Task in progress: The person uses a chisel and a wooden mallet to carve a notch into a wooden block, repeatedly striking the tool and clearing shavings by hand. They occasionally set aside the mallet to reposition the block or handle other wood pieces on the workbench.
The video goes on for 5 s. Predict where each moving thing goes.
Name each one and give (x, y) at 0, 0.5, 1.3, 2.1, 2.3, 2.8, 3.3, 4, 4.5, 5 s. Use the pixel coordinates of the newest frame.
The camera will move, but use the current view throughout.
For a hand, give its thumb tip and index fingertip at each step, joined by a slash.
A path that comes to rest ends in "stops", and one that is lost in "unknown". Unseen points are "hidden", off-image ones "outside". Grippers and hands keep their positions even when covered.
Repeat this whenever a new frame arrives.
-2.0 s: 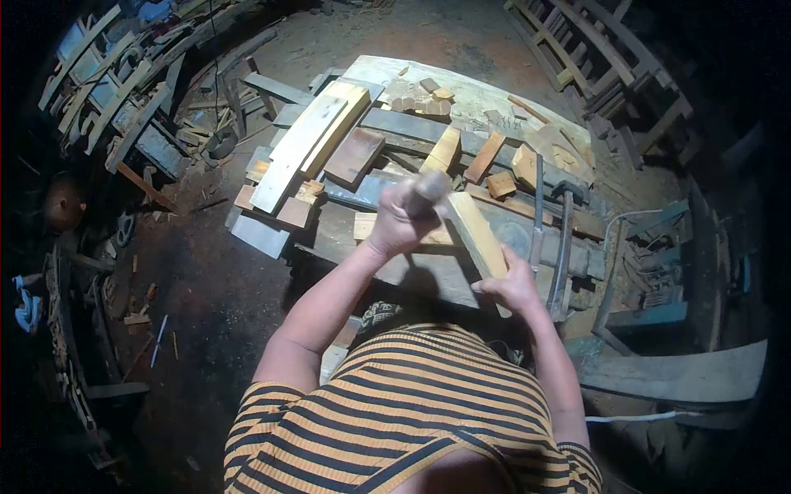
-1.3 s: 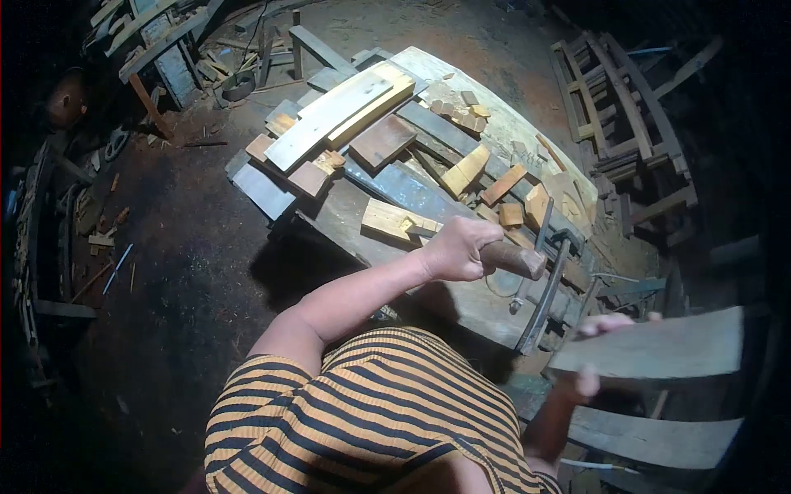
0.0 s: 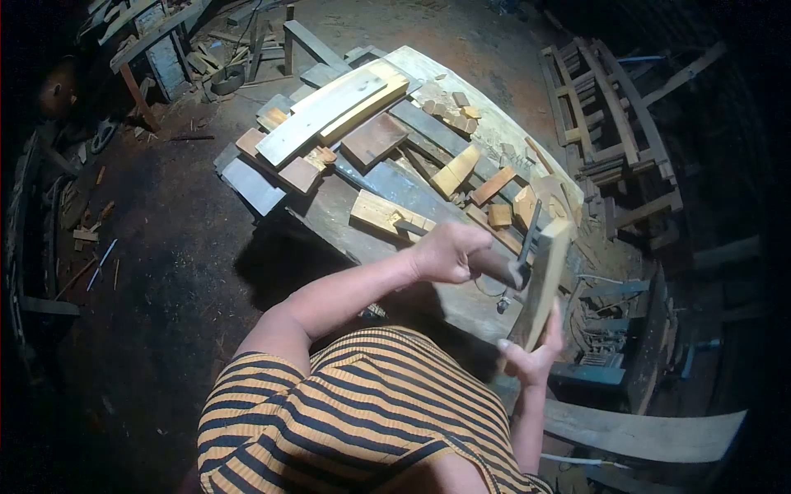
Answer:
wooden-handled chisel: (470, 254) (366, 146) (394, 155) (406, 163) (403, 169) (356, 153) (371, 156) (471, 248) stops
flat wooden plank mallet: (539, 290) (518, 280) (527, 81) (427, 119) (565, 102) (477, 243) (462, 262) (634, 315) (533, 282) (564, 280)
left hand: (477, 266)/(479, 249) (392, 153)/(384, 149) (423, 173)/(410, 169) (434, 182)/(421, 175) (432, 184)/(419, 177) (380, 151)/(376, 155) (401, 162)/(393, 160) (479, 263)/(479, 244) (479, 263)/(475, 249) (476, 257)/(476, 241)
right hand: (502, 340)/(549, 289) (486, 335)/(526, 283) (483, 176)/(516, 97) (489, 174)/(503, 90) (524, 153)/(530, 77) (464, 277)/(480, 249) (447, 297)/(462, 274) (560, 338)/(595, 288) (530, 348)/(547, 302) (517, 344)/(566, 295)

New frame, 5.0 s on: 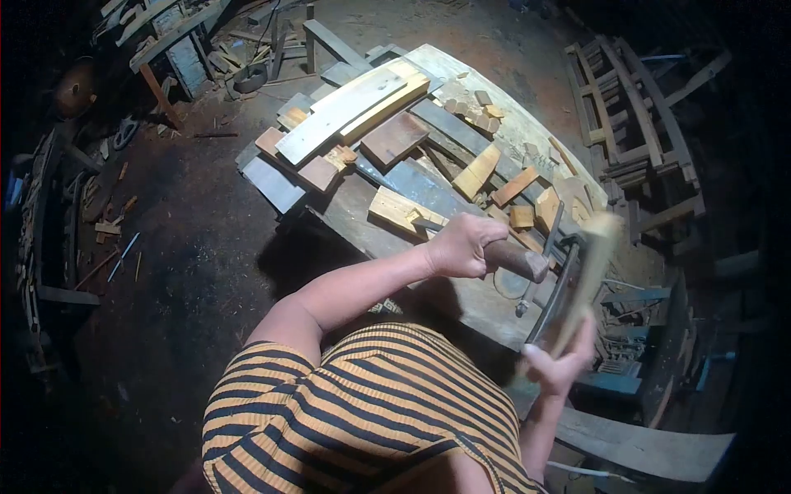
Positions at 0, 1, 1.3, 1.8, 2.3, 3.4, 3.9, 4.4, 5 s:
wooden-handled chisel: (486, 248) (376, 146) (401, 151) (429, 163) (435, 167) (363, 155) (391, 154) (415, 166) (422, 166)
flat wooden plank mallet: (582, 287) (501, 281) (509, 228) (500, 73) (581, 100) (475, 242) (475, 242) (467, 141) (562, 110)
left hand: (493, 260)/(494, 244) (401, 148)/(394, 148) (430, 161)/(420, 166) (454, 182)/(441, 172) (455, 188)/(453, 168) (376, 141)/(371, 142) (422, 160)/(412, 160) (448, 171)/(437, 172) (452, 182)/(442, 179)
right hand: (531, 351)/(584, 302) (477, 333)/(511, 287) (493, 297)/(529, 236) (533, 182)/(546, 99) (526, 191)/(552, 95) (462, 283)/(498, 255) (471, 283)/(496, 254) (512, 217)/(517, 134) (517, 198)/(527, 78)

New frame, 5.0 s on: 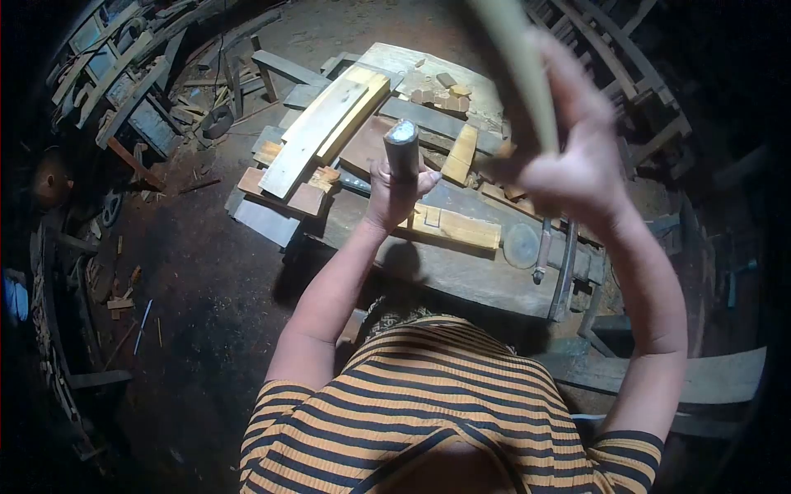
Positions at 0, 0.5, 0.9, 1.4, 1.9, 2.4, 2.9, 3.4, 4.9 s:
wooden-handled chisel: (403, 167) (339, 174) (346, 162) (368, 158) (375, 157) (379, 153) (392, 148) (405, 160) (345, 178)
flat wooden plank mallet: (522, 80) (482, 220) (479, 222) (478, 222) (478, 221) (479, 219) (413, 101) (437, 31) (473, 227)
left hand: (436, 174)/(426, 174) (349, 149)/(348, 161) (356, 147)/(349, 146) (394, 157)/(383, 151) (407, 163)/(398, 161) (412, 162)/(401, 157) (421, 160)/(412, 161) (434, 169)/(424, 170) (349, 154)/(345, 158)
right hand: (500, 181)/(478, 57) (478, 257)/(496, 218) (480, 264)/(499, 223) (481, 264)/(499, 223) (481, 265)/(500, 221) (487, 261)/(500, 216) (471, 165)/(477, 111) (495, 135)/(485, 62) (473, 271)/(500, 232)

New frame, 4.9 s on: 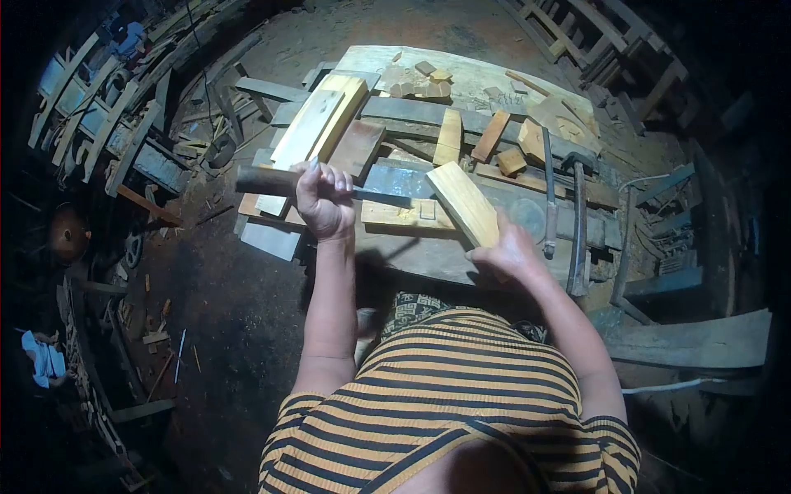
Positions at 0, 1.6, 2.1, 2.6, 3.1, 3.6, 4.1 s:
wooden-handled chisel: (319, 188) (465, 209) (463, 209) (463, 207) (326, 169) (323, 170) (352, 156)
flat wooden plank mallet: (467, 211) (537, 212) (593, 185) (657, 230) (564, 205) (527, 198) outside
left hand: (317, 165)/(316, 170) (479, 221)/(470, 201) (477, 219)/(470, 197) (476, 218)/(472, 196) (358, 161)/(349, 163) (347, 165)/(339, 163) (381, 158)/(374, 168)
right hand: (472, 256)/(498, 212) (548, 285)/(570, 213) (556, 285)/(595, 209) (548, 293)/(598, 209) (538, 288)/(568, 216) (511, 281)/(538, 204) (386, 112)/outside

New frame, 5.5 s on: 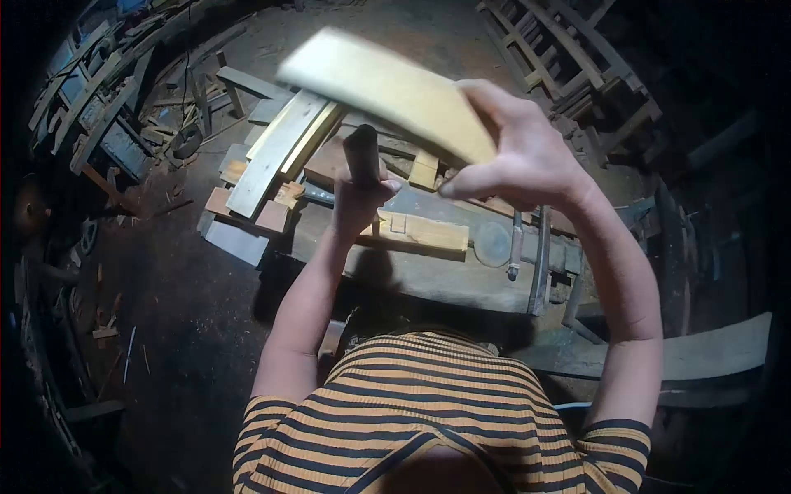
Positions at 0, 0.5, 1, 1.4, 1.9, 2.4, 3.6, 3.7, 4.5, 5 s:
wooden-handled chisel: (366, 170) (299, 193) (390, 206) (434, 240) (444, 233) (437, 223) (441, 228) (431, 214) (320, 166) (374, 167)
flat wooden plank mallet: (402, 99) (440, 226) (442, 226) (438, 213) (605, 216) (517, 243) (519, 231) (541, 223) (511, 234) (519, 69)
left hand: (394, 179)/(383, 180) (307, 169)/(302, 177) (421, 211)/(404, 205) (456, 254)/(442, 234) (465, 252)/(453, 226) (456, 238)/(450, 216) (453, 237)/(450, 217) (444, 227)/(441, 205) (346, 165)/(340, 165) (399, 179)/(383, 175)
right hand: (458, 185)/(456, 110) (442, 268)/(464, 230) (444, 269)/(469, 227) (443, 270)/(461, 229) (543, 276)/(566, 219) (518, 318)/(549, 250) (500, 306)/(531, 239) (511, 301)/(537, 236) (493, 302)/(514, 243) (479, 199)/(488, 92)

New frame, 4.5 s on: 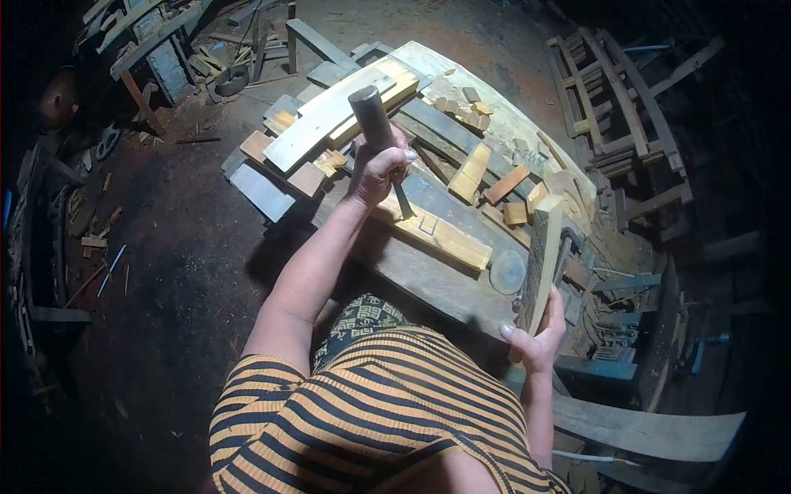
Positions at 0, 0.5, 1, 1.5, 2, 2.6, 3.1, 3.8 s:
wooden-handled chisel: (382, 144) (433, 163) (438, 159) (424, 168) (342, 164) (458, 212) (477, 250) (479, 244)
flat wooden plank mallet: (540, 269) (617, 129) (492, 127) (510, 181) (468, 238) (477, 249) (549, 272) (595, 276)
left hand: (408, 153)/(401, 150) (454, 183)/(440, 175) (455, 186)/(441, 174) (450, 190)/(440, 178) (360, 142)/(351, 147) (478, 233)/(470, 219) (491, 270)/(486, 244) (487, 260)/(488, 237)
right hand: (506, 328)/(538, 278) (545, 230)/(581, 136) (534, 206)/(539, 135) (491, 249)/(516, 196) (460, 273)/(487, 241) (462, 272)/(482, 243) (526, 336)/(574, 287) (532, 342)/(579, 298)

